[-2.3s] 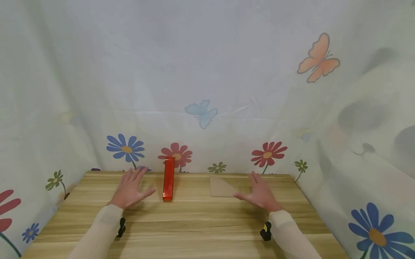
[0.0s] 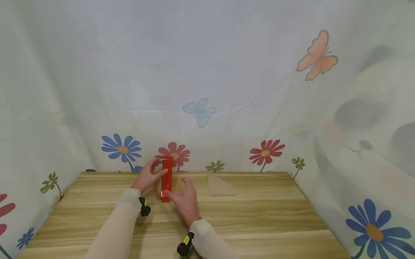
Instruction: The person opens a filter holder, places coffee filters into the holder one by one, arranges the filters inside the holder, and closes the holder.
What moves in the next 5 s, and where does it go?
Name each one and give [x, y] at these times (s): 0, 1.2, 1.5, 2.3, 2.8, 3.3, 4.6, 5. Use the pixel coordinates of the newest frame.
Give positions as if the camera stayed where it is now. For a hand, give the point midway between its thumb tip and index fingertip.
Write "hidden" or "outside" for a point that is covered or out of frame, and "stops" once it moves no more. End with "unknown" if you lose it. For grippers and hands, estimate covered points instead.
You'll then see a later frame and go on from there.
orange filter holder with hinged translucent lid: [167, 180] [167, 174] [168, 174] [169, 175] [170, 176] [171, 178] [174, 191] [176, 197]
left hand: [169, 163] [177, 162] [176, 162] [176, 162] [176, 163] [178, 164] [179, 173] [181, 181]
right hand: [178, 182] [168, 181] [168, 181] [169, 181] [172, 181] [173, 183] [177, 192] [181, 199]

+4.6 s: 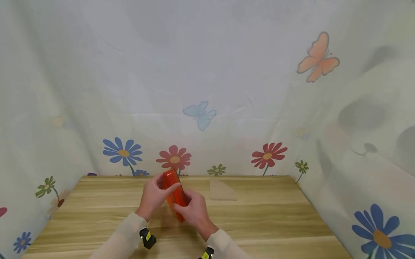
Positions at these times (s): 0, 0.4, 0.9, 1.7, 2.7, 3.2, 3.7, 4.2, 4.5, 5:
orange filter holder with hinged translucent lid: [175, 194] [177, 200] [180, 210] [182, 216] [183, 221] stops
left hand: [179, 176] [182, 184] [184, 193] [183, 201] [183, 217] stops
right hand: [178, 195] [182, 202] [184, 211] [188, 215] [189, 221] stops

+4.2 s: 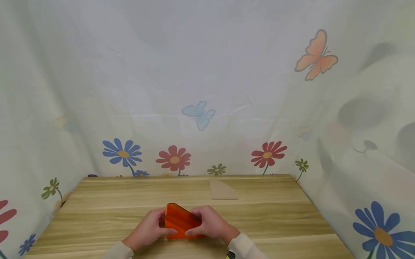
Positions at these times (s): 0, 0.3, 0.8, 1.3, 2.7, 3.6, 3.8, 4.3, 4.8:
right hand: [188, 224] [188, 222] [188, 223] [179, 208] [185, 199] [207, 196] [211, 197] [219, 200] [223, 202]

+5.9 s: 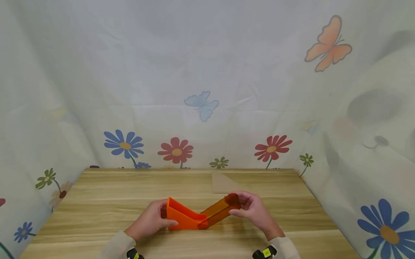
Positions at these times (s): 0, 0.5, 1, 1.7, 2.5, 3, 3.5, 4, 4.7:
brown paper coffee filter: [223, 184] [223, 184] [223, 184] [220, 181] [220, 178] [219, 178] [219, 178] [220, 177] [220, 174]
right hand: [232, 200] [234, 177] [228, 176] [228, 179] [229, 182] [228, 179] [228, 179] [228, 178] [230, 176]

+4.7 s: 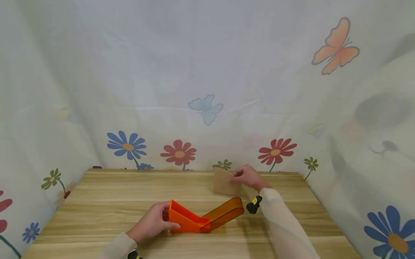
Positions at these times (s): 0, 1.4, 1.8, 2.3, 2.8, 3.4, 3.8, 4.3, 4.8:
brown paper coffee filter: [224, 181] [206, 185] [195, 201] [190, 207] [188, 210] [186, 213] stops
right hand: [233, 179] [217, 181] [206, 196] [200, 202] [198, 207] [196, 212] [195, 207] [196, 212] [197, 219]

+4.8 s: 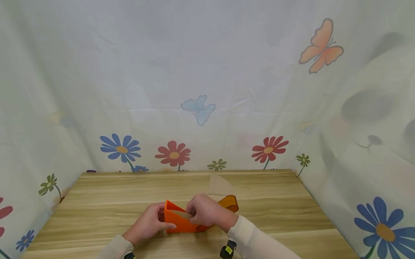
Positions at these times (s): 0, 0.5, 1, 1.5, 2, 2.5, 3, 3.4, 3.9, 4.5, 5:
right hand: [194, 219] [193, 220] [196, 210] [205, 194] [221, 175] [227, 175] [227, 177] [228, 181] [225, 182] [229, 180] [229, 183]

